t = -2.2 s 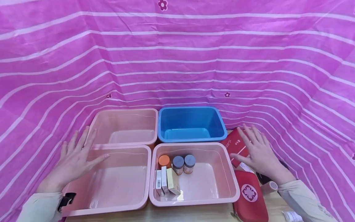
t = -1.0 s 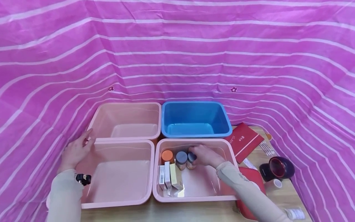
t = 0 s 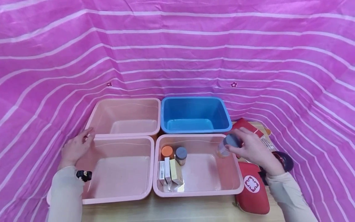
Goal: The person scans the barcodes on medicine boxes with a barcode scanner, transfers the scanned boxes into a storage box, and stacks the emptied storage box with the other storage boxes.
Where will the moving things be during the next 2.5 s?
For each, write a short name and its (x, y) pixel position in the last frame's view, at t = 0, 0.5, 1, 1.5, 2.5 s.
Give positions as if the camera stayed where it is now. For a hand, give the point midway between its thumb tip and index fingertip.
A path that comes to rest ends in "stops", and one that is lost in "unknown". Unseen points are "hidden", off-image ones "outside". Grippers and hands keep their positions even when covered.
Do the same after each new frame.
gray-capped medicine bottle: (227, 146) (268, 151) (273, 158) (271, 158) (197, 113)
right hand: (226, 142) (269, 144) (277, 152) (275, 152) (195, 106)

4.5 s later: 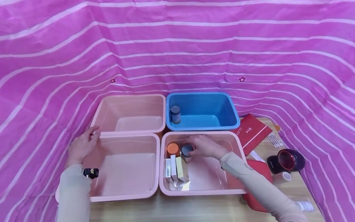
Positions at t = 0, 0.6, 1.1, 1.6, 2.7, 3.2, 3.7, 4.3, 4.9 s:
gray-capped medicine bottle: (187, 153) (189, 153) (198, 144) (250, 134) (282, 157) (282, 154) (257, 124) (194, 107) (185, 112)
right hand: (181, 152) (184, 153) (197, 144) (249, 127) (289, 152) (289, 147) (260, 116) (192, 100) (181, 108)

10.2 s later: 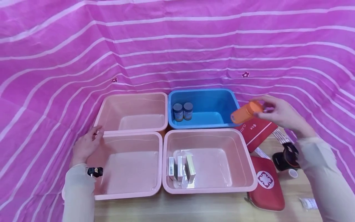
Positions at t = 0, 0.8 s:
orange medicine bottle: (246, 113) (200, 106)
right hand: (252, 108) (196, 101)

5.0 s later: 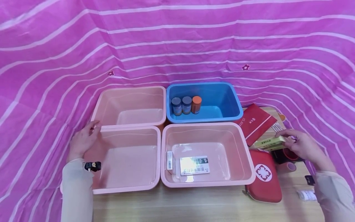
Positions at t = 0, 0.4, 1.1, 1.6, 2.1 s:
yellow-green medicine box: (269, 144) (270, 143) (215, 113) (150, 100) (152, 103)
right hand: (280, 139) (281, 138) (225, 107) (147, 93) (145, 95)

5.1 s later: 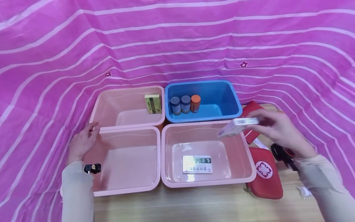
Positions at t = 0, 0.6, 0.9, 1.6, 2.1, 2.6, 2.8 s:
white medicine box with barcode on its end: (237, 127) (274, 141) (275, 142) (278, 133) (227, 106) (155, 98) hidden
right hand: (247, 125) (281, 140) (284, 143) (290, 135) (237, 102) (155, 92) unknown

